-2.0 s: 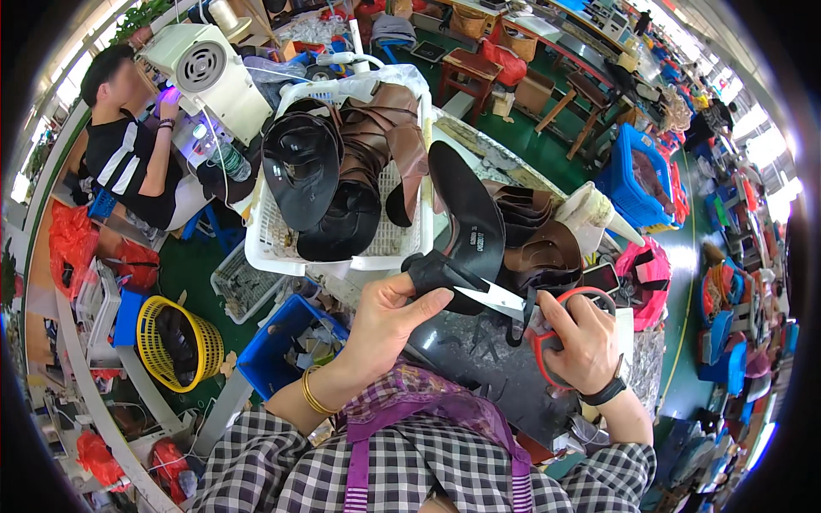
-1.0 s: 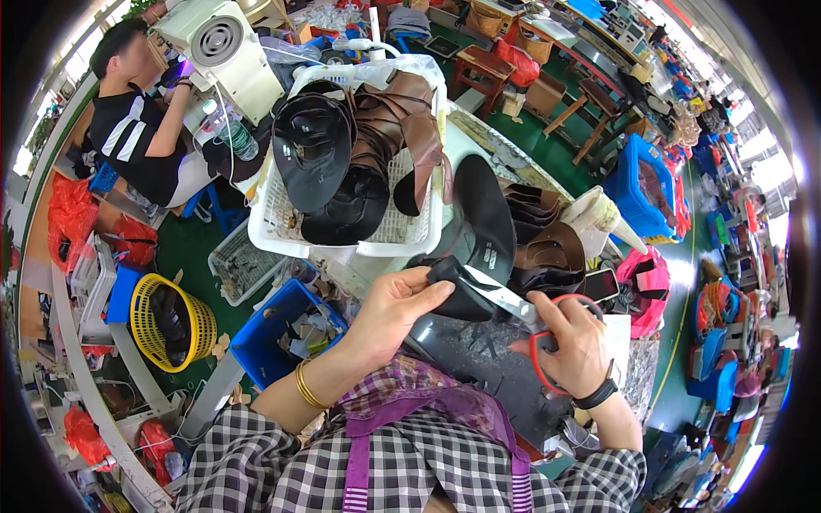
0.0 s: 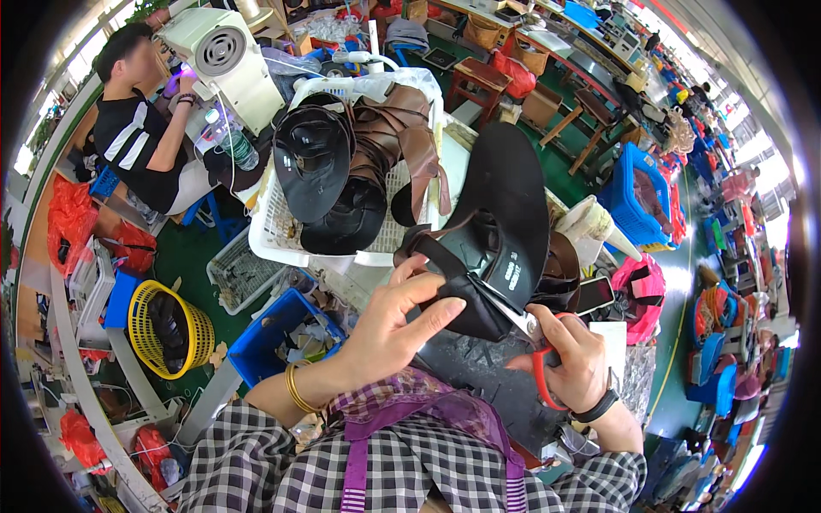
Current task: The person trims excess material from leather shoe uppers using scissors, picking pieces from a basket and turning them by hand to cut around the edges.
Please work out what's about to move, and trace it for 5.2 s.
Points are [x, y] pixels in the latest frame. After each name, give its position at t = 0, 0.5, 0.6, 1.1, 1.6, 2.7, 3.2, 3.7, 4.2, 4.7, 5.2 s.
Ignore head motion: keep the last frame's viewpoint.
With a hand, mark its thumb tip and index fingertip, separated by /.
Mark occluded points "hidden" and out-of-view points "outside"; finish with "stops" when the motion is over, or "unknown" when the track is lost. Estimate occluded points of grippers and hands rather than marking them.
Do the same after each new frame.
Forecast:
red-handled scissors: [531, 327] [538, 337] [539, 338] [523, 324] [533, 341] [537, 333] [569, 285] [510, 311] [556, 335] [548, 333] [542, 338]
brown leather shoe upper with black lining: [494, 250] [498, 301] [496, 299] [449, 290] [448, 318] [438, 289] [450, 292] [448, 282] [451, 313] [461, 328] [462, 336]
left hand: [456, 309]/[451, 304] [461, 362]/[450, 339] [463, 363]/[449, 341] [405, 285]/[447, 288] [423, 310]/[451, 286] [451, 333]/[470, 310] [443, 318]/[465, 290] [454, 341]/[472, 317] [424, 326]/[457, 304] [424, 315]/[457, 302] [425, 317]/[459, 301]
right hand: [512, 368]/[534, 307] [524, 374]/[542, 315] [527, 373]/[543, 316] [505, 359]/[533, 313] [516, 381]/[533, 324] [519, 361]/[539, 306] [536, 313]/[557, 276] [496, 342]/[508, 294] [567, 343]/[562, 315] [549, 341]/[556, 313] [531, 354]/[548, 322]

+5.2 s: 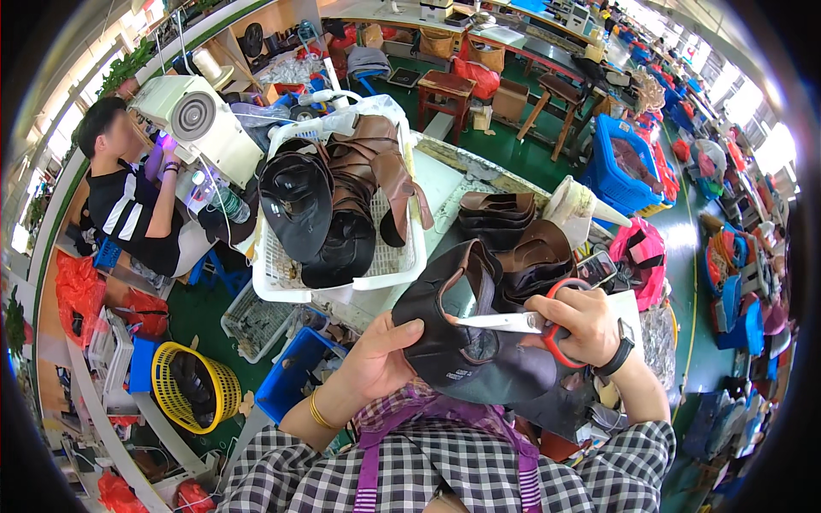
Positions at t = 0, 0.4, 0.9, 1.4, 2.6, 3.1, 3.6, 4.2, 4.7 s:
red-handled scissors: [534, 322] [529, 280] [497, 306] [514, 314] [502, 304] [514, 314] [529, 329] [536, 332] [527, 327]
brown leather shoe upper with black lining: [452, 333] [462, 294] [421, 298] [366, 272] [361, 280] [361, 268] [399, 276] [424, 297] [420, 299]
left hand: [413, 323]/[444, 303] [485, 356]/[493, 331] [419, 300]/[436, 280] [429, 303]/[415, 272] [440, 310]/[428, 279] [427, 321]/[422, 284] [426, 343]/[420, 317] [437, 358]/[421, 331] [424, 352]/[419, 337]
right hand: [527, 339]/[534, 306] [507, 300]/[518, 258] [503, 326]/[497, 293] [508, 339]/[517, 304] [486, 332]/[501, 282] [495, 349]/[512, 293] [518, 360]/[532, 304] [529, 361]/[532, 306] [523, 357]/[524, 304]

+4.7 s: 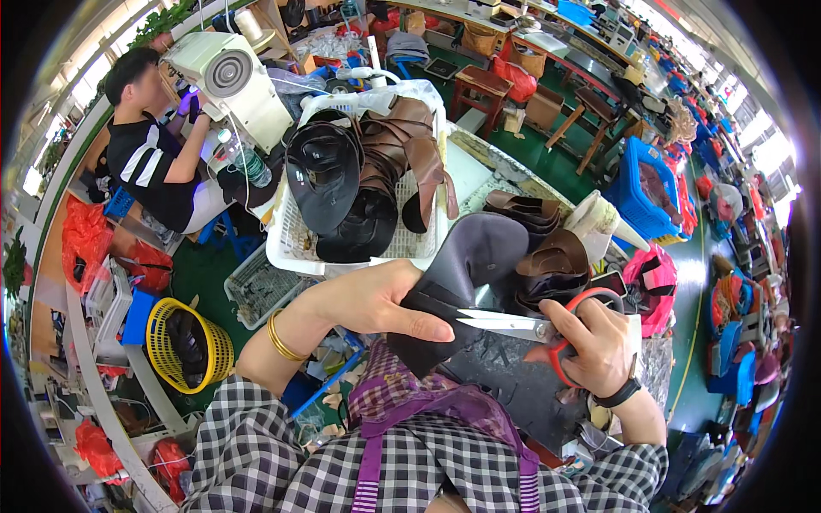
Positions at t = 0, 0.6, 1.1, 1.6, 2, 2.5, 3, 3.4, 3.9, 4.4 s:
red-handled scissors: [544, 331] [544, 329] [534, 319] [518, 296] [562, 289] [588, 318] [512, 221] [462, 185] [512, 188] [511, 199]
brown leather shoe upper with black lining: [452, 285] [454, 274] [445, 276] [449, 299] [530, 261] [541, 186] [538, 193] stops
brown leather shoe upper with black lining: [426, 163] [426, 163] [426, 163] [426, 163] [426, 163] [426, 163] [426, 163] [405, 163] [418, 176] [457, 215]
left hand: [442, 340]/[436, 324] [445, 334]/[423, 324] [456, 321]/[432, 318] [479, 308]/[460, 310] [507, 293]/[509, 279] [537, 212]/[536, 196] [383, 162]/[379, 151] [406, 168]/[409, 164] [431, 203]/[440, 185] [484, 272]/[474, 257]
right hand: [534, 360]/[545, 307] [531, 354]/[546, 301] [525, 345]/[535, 294] [512, 323]/[522, 271] [548, 313]/[568, 275] [573, 336]/[592, 317] [498, 230]/[507, 217] [439, 193]/[443, 185] [476, 187]/[492, 180] [480, 222]/[499, 198]

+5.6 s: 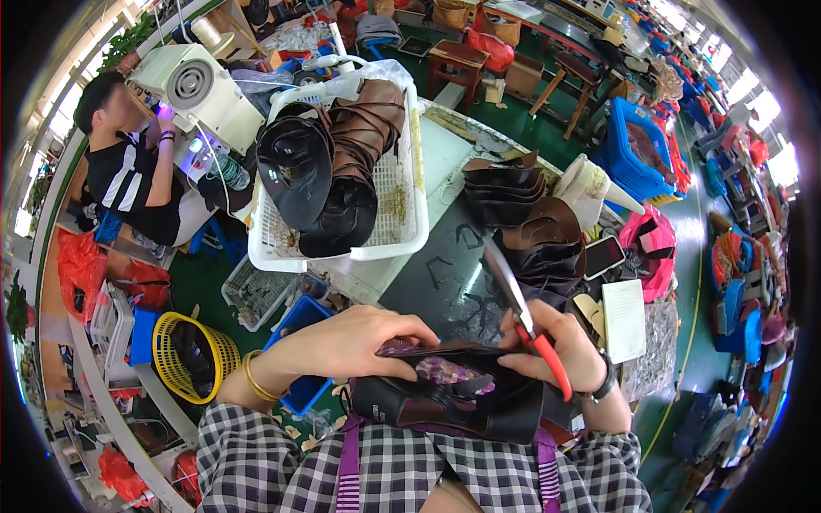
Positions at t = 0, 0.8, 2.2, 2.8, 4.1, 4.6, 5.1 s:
red-handled scissors: [525, 321] [531, 317] [515, 239] [520, 243] [531, 283] stops
brown leather shoe upper with black lining: [449, 391] [468, 303] [452, 278] [450, 282] [441, 237] [443, 235] [450, 237]
left hand: [416, 371]/[426, 353] [408, 332]/[422, 310] [415, 261]/[445, 254] [439, 291]/[433, 274] [441, 283]/[443, 270] [429, 268]/[441, 253] [442, 291]/[434, 313]
right hand: [505, 366]/[506, 329] [509, 310]/[519, 295] [480, 273]/[498, 229] [498, 271]/[521, 238] [554, 302]/[530, 261] [554, 298]/[525, 251] [549, 297]/[525, 253]

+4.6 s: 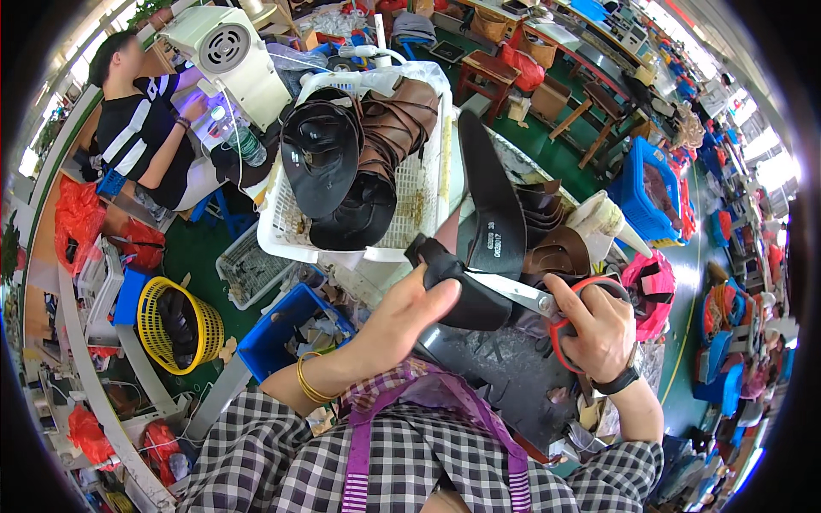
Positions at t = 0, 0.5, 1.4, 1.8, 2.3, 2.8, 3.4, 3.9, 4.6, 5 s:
red-handled scissors: [546, 305] [546, 311] [560, 321] [545, 317] [537, 311] [543, 319] [549, 313] [540, 309] [537, 299] [533, 305]
brown leather shoe upper with black lining: [477, 254] [485, 257] [492, 307] [480, 319] [450, 289] [462, 308] [469, 298] [462, 280] [405, 272] [387, 266]
left hand: [459, 285]/[469, 271] [468, 310]/[454, 329] [476, 344]/[441, 344] [476, 341]/[456, 333] [427, 281]/[451, 259] [440, 302]/[462, 278] [469, 323]/[490, 301] [480, 317]/[490, 306] [441, 293]/[452, 267] [440, 294]/[442, 255]
right hand: [564, 328]/[548, 280] [561, 327]/[550, 284] [563, 333]/[561, 299] [564, 331]/[549, 295] [532, 334]/[542, 297] [537, 337]/[547, 302] [541, 329]/[550, 288] [527, 332]/[539, 291] [526, 317]/[534, 287] [548, 325]/[540, 288]

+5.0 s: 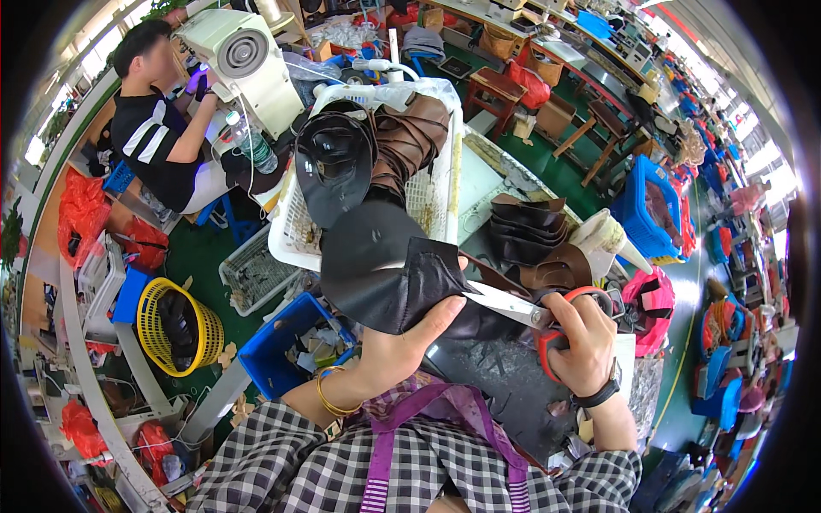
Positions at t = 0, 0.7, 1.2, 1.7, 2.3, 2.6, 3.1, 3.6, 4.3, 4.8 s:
red-handled scissors: [539, 317] [533, 307] [529, 300] [523, 307] [544, 315] [547, 318] [555, 337] [561, 340] [559, 335] [555, 329]
brown leather shoe upper with black lining: [404, 276] [405, 271] [413, 270] [412, 274] [411, 269] [416, 264] [423, 263] [445, 287] [458, 295] [453, 312]
left hand: [454, 304]/[457, 267] [473, 301]/[469, 262] [484, 300]/[481, 278] [483, 308]/[479, 284] [473, 324]/[472, 300] [473, 322]/[468, 297] [460, 342]/[462, 308] [438, 360]/[451, 333] [450, 345]/[424, 328] [468, 350]/[432, 335]
right hand: [553, 337]/[546, 301] [542, 324]/[534, 285] [541, 326]/[536, 274] [531, 328]/[528, 283] [551, 338]/[549, 292] [549, 342]/[551, 293] [555, 356]/[554, 314] [571, 355]/[563, 320] [560, 350]/[560, 315] [562, 343]/[559, 303]

